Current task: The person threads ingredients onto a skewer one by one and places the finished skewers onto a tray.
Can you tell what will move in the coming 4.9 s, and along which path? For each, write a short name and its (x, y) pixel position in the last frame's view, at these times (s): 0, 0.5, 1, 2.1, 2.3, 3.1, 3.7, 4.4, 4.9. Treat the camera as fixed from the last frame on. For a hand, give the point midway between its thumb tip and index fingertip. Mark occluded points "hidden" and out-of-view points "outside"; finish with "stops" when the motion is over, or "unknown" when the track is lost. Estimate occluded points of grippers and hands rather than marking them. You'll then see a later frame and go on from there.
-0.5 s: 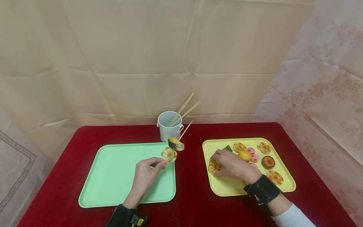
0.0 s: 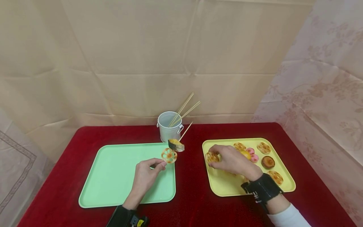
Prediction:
bamboo skewer: (171, 151) (172, 153) (172, 153) (178, 154) stops
dark-skinned fish piece: (176, 145) (177, 146) (177, 147) (182, 150) stops
lotus root slice: (213, 158) (210, 146) (206, 139) (207, 130) (207, 127) (201, 129) (190, 136) (186, 139) (186, 139)
right hand: (210, 159) (206, 146) (206, 137) (210, 128) (211, 127) (205, 128) (195, 137) (191, 139) (192, 139)

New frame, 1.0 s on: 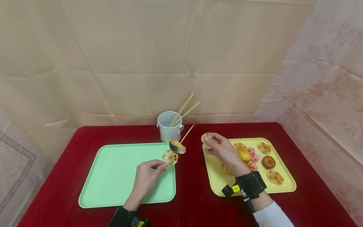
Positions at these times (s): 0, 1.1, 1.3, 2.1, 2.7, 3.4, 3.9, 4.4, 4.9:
bamboo skewer: (172, 153) (178, 154) (179, 154) (179, 154) (179, 154) (179, 154) (179, 154) (175, 153) (150, 152)
lotus root slice: (170, 158) (173, 160) (173, 160) (173, 160) (174, 159) (174, 158) (175, 160) (171, 158) (145, 159)
dark-skinned fish piece: (178, 147) (182, 150) (182, 150) (182, 151) (182, 149) (181, 149) (182, 150) (178, 147) (152, 147)
lotus root slice: (206, 139) (207, 130) (208, 127) (201, 129) (190, 136) (186, 139) (186, 139) (183, 137) (157, 136)
left hand: (168, 164) (170, 167) (169, 167) (169, 167) (170, 165) (170, 166) (170, 169) (166, 167) (142, 169)
right hand: (206, 137) (210, 128) (211, 127) (206, 128) (195, 137) (192, 139) (192, 139) (192, 138) (194, 137)

